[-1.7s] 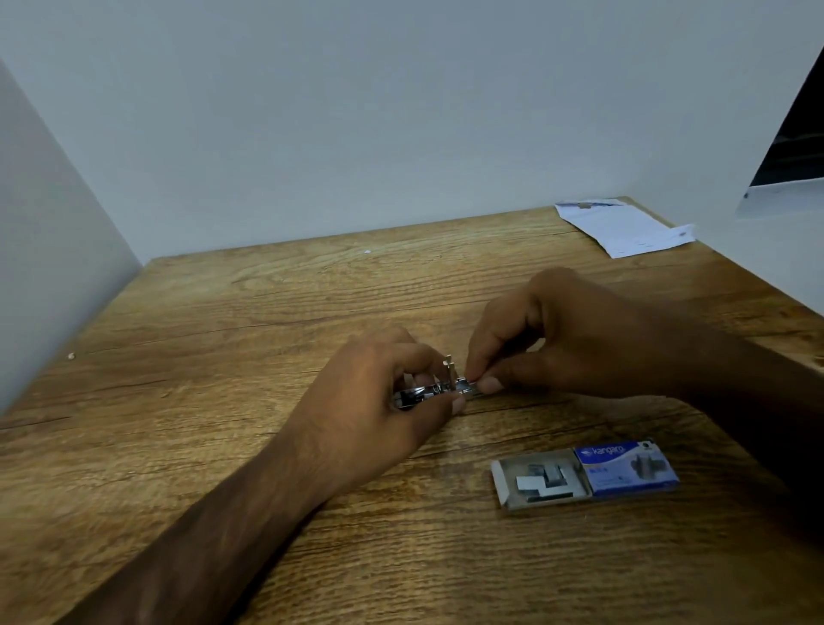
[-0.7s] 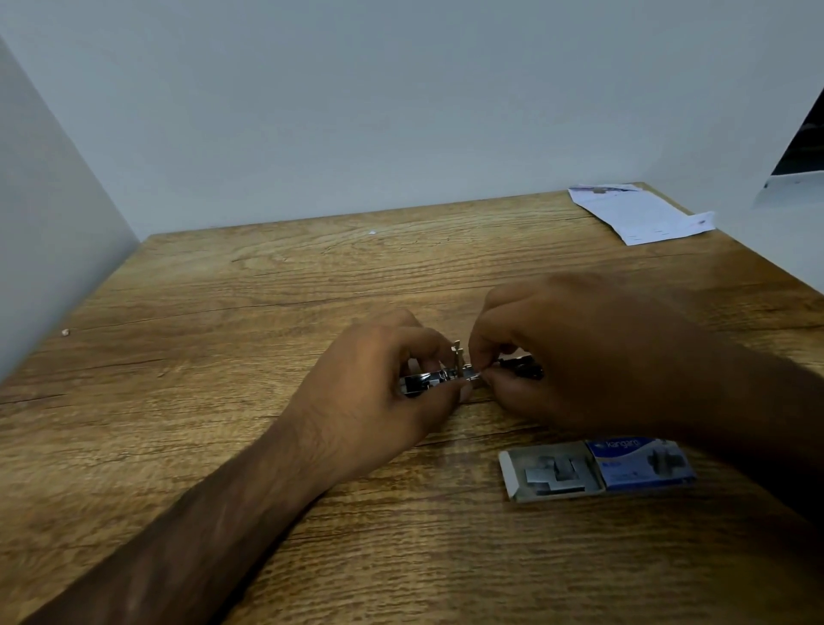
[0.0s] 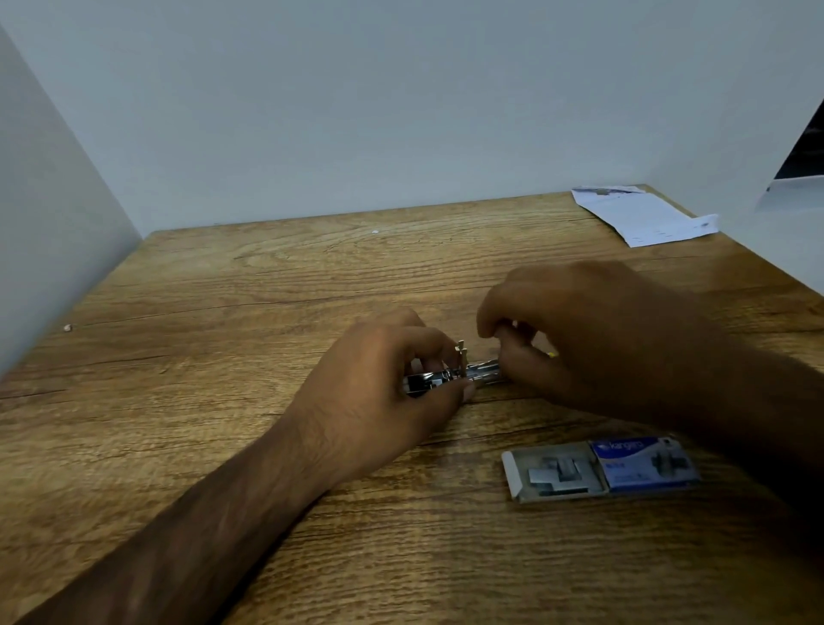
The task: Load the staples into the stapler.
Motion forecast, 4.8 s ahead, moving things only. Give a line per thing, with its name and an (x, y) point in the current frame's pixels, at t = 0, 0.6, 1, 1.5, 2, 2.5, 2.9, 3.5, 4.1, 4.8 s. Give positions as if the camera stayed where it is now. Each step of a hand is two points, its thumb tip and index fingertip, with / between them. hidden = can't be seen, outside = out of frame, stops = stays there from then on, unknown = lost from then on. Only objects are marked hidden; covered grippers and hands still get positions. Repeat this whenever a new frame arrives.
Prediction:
strip of staples: hidden hidden hidden hidden (498, 363) (487, 371) (481, 373) (490, 370) (507, 366) (531, 368)
right hand: (495, 336)/(474, 338) (507, 302)/(491, 318) (508, 310)/(492, 328) (505, 337)/(484, 333) (497, 375)/(474, 359) (491, 379)/(478, 367) (493, 379)/(482, 374) (510, 385)/(494, 377) (520, 384)/(485, 366) (548, 370)/(525, 368)

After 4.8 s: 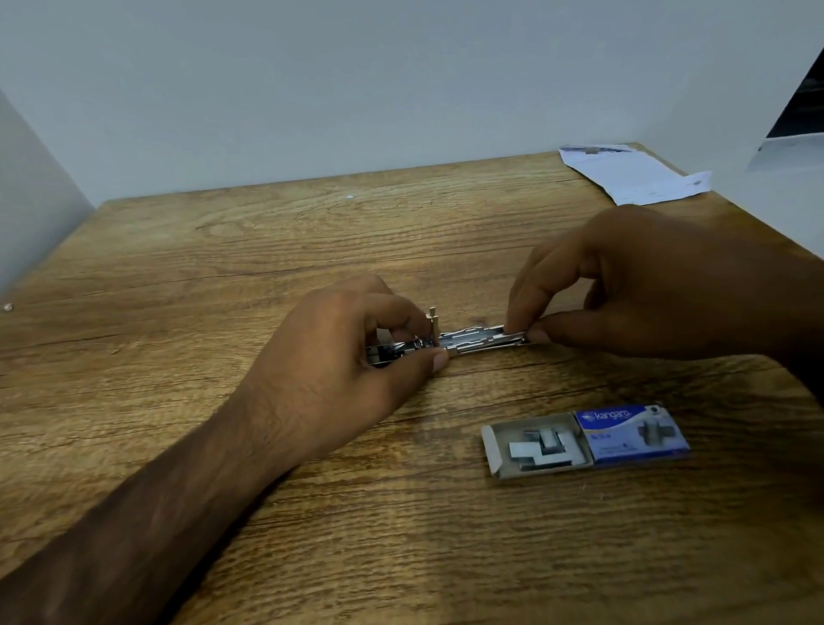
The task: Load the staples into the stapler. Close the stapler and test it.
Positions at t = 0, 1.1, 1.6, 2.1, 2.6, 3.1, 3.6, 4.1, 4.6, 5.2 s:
metal stapler with yellow tips: (435, 343) (489, 337) (448, 343) (419, 332) (409, 243) (420, 241) (452, 285) (444, 297) (439, 308) (437, 298)
left hand: (448, 351)/(440, 336) (483, 334)/(483, 329) (477, 355)/(467, 317) (391, 357)/(381, 340) (354, 258)/(359, 235) (360, 238)/(357, 217) (453, 299)/(454, 265) (470, 320)/(472, 299) (468, 325)/(470, 305) (457, 319)/(463, 300)
right hand: (530, 339)/(506, 337) (522, 330)/(508, 334) (518, 331)/(507, 333) (512, 344)/(498, 330) (524, 278)/(521, 253) (530, 219)/(509, 202) (476, 261)/(454, 212) (461, 288)/(436, 235) (458, 308)/(433, 250) (455, 291)/(433, 238)

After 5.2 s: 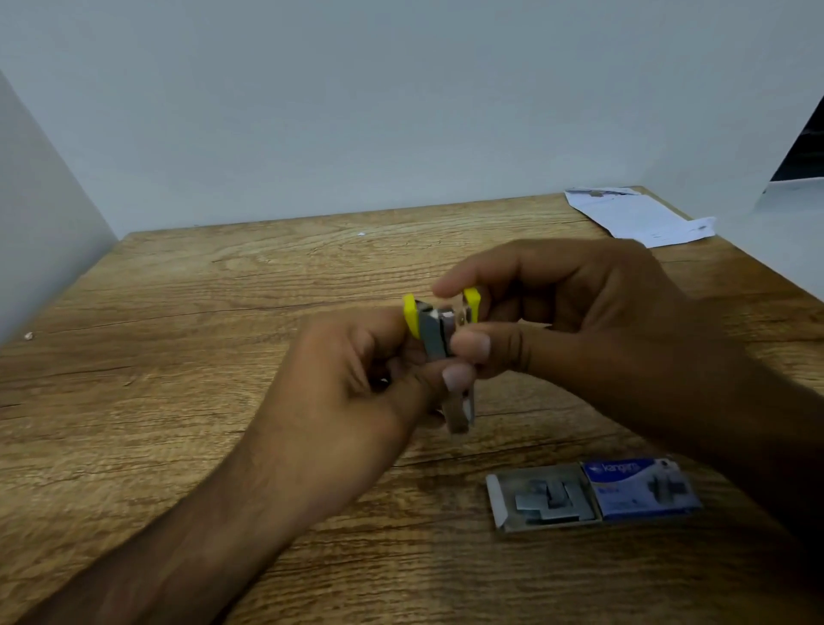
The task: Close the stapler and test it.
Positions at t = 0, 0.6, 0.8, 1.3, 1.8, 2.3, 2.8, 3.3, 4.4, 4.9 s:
metal stapler with yellow tips: (444, 348) (409, 327) (416, 347) (357, 421) (384, 433) stops
blue staple box: (639, 488) (639, 488) (639, 488) (639, 488) (639, 488) (625, 490) (610, 484) (609, 490) (570, 491) (570, 490)
left hand: (464, 366)/(470, 346) (455, 353)/(420, 319) (470, 398)/(419, 307) (389, 477)/(371, 414) (395, 457)/(368, 379) (550, 580)/(545, 540) (517, 522)/(539, 518) (550, 541)/(555, 511) (545, 542)/(540, 507) (539, 537)/(550, 518)
right hand: (462, 339)/(441, 286) (440, 397)/(415, 311) (449, 394)/(415, 336) (412, 458)/(385, 407) (549, 424)/(499, 375) (689, 587)/(629, 503) (671, 577)/(617, 512) (679, 593)/(608, 517) (614, 602)/(564, 524) (588, 578)/(560, 523)

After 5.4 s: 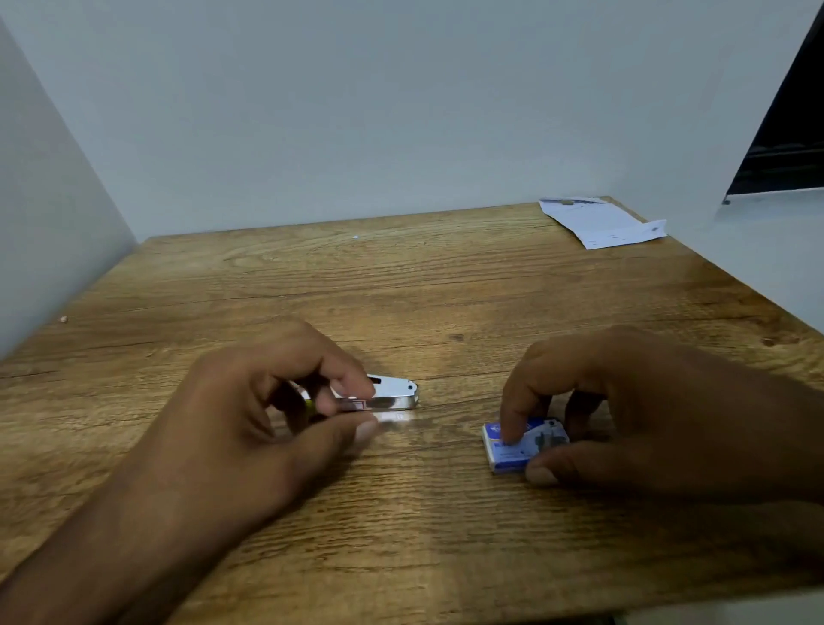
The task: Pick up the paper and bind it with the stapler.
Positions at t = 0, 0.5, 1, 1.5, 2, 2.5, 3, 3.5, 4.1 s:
metal stapler with yellow tips: (367, 393) (367, 393) (367, 393) (367, 393) (367, 393) (367, 393) (367, 393) (346, 402) (454, 332)
white paper: (599, 223) (599, 223) (599, 223) (592, 211) (544, 230) (408, 272) (390, 296) (384, 287) (369, 276)
left hand: (378, 430)/(366, 386) (400, 366)/(395, 320) (543, 249)/(538, 224) (616, 240)/(597, 251) (536, 256)/(543, 247) (391, 315)/(401, 296) (383, 344)/(397, 329) (368, 332)/(383, 323) (381, 314)/(381, 321)
right hand: (520, 500)/(489, 441) (512, 454)/(483, 414) (542, 257)/(522, 233) (605, 237)/(602, 231) (576, 256)/(565, 254) (448, 307)/(423, 303) (409, 330)/(390, 313) (327, 405)/(332, 372) (419, 305)/(423, 325)

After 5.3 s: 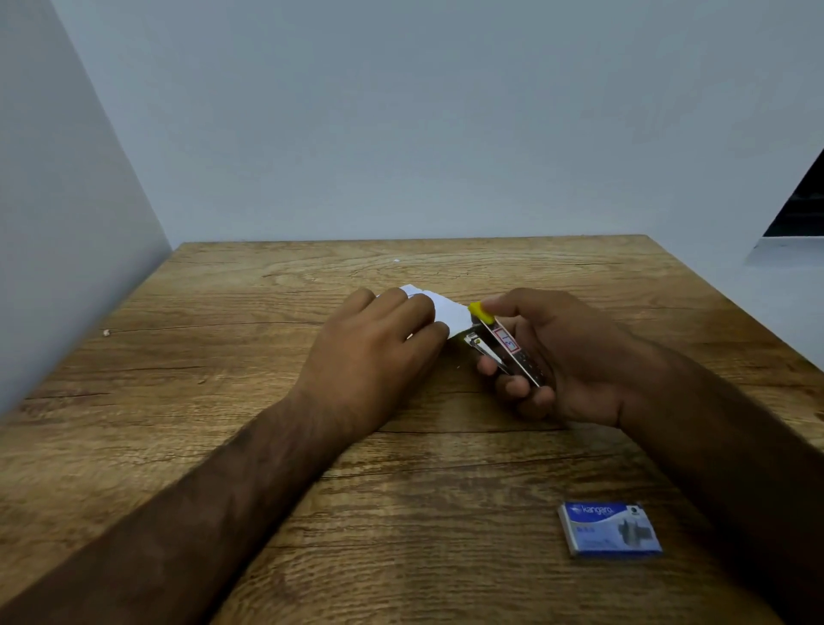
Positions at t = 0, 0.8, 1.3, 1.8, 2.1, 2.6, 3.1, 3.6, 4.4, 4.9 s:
metal stapler with yellow tips: (502, 348) (494, 355) (491, 355) (497, 362) (492, 359) (509, 401) (444, 477) (457, 478) stops
white paper: (438, 312) (448, 311) (443, 298) (435, 285) (438, 290) (442, 312) (436, 317) (424, 316) (528, 305) (626, 268)
left hand: (427, 333)/(427, 334) (429, 331)/(438, 325) (430, 324)/(436, 324) (439, 317)/(439, 328) (431, 316)/(437, 324) (413, 339)/(423, 327) (422, 358)/(440, 350) (440, 368)/(446, 360) (537, 336)/(523, 304) (636, 293)/(617, 274)
right hand: (476, 309)/(468, 345) (461, 305)/(456, 347) (461, 306)/(447, 333) (466, 314)/(455, 325) (464, 314)/(456, 328) (454, 378)/(450, 386) (413, 523)/(416, 458) (442, 382)/(431, 359) (556, 336)/(539, 307) (662, 297)/(642, 272)

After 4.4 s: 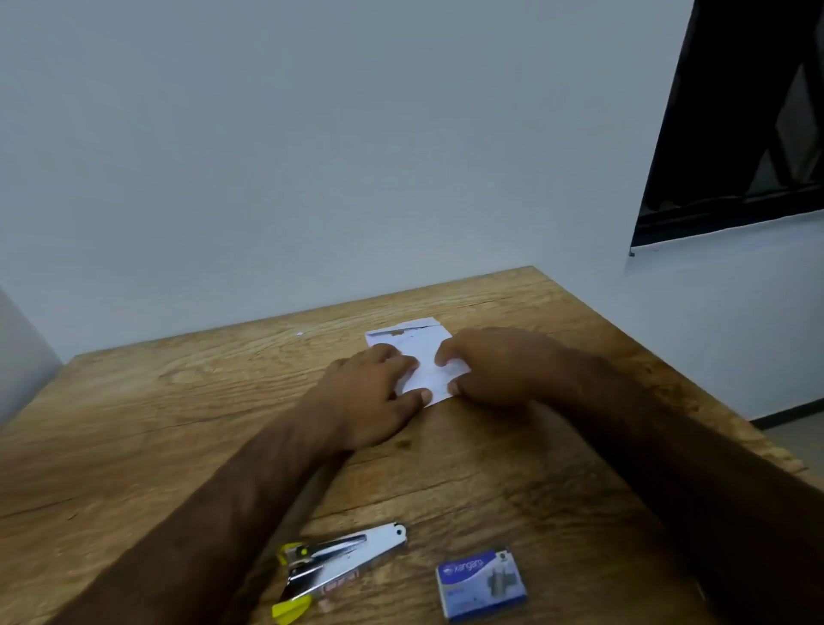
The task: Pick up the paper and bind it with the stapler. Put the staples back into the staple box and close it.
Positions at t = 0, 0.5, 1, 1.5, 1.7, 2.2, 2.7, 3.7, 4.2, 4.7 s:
metal stapler with yellow tips: (337, 564) (337, 564) (337, 564) (337, 564) (337, 564) (337, 564) (338, 579) (252, 618) outside outside
blue staple box: (480, 584) (480, 584) (480, 584) (480, 584) (480, 584) (480, 584) (480, 584) (480, 570) (481, 568) (495, 565)
white paper: (418, 357) (508, 302) (520, 293) (520, 303) stops
left hand: (427, 387)/(418, 355) (518, 324)/(505, 308) (528, 311)/(512, 293) (489, 326)/(476, 297) (452, 358)/(441, 327) (374, 481)/(389, 454) (343, 620)/(367, 565) outside/(418, 544) (465, 617)/(441, 562) (462, 620)/(432, 568)
right hand: (445, 383)/(431, 356) (542, 324)/(525, 303) (549, 314)/(542, 296) (553, 317)/(545, 289) (559, 326)/(559, 292) (496, 425)/(483, 386) outside/(437, 556) (486, 598)/(458, 542) (488, 598)/(460, 546) (502, 595)/(477, 548)

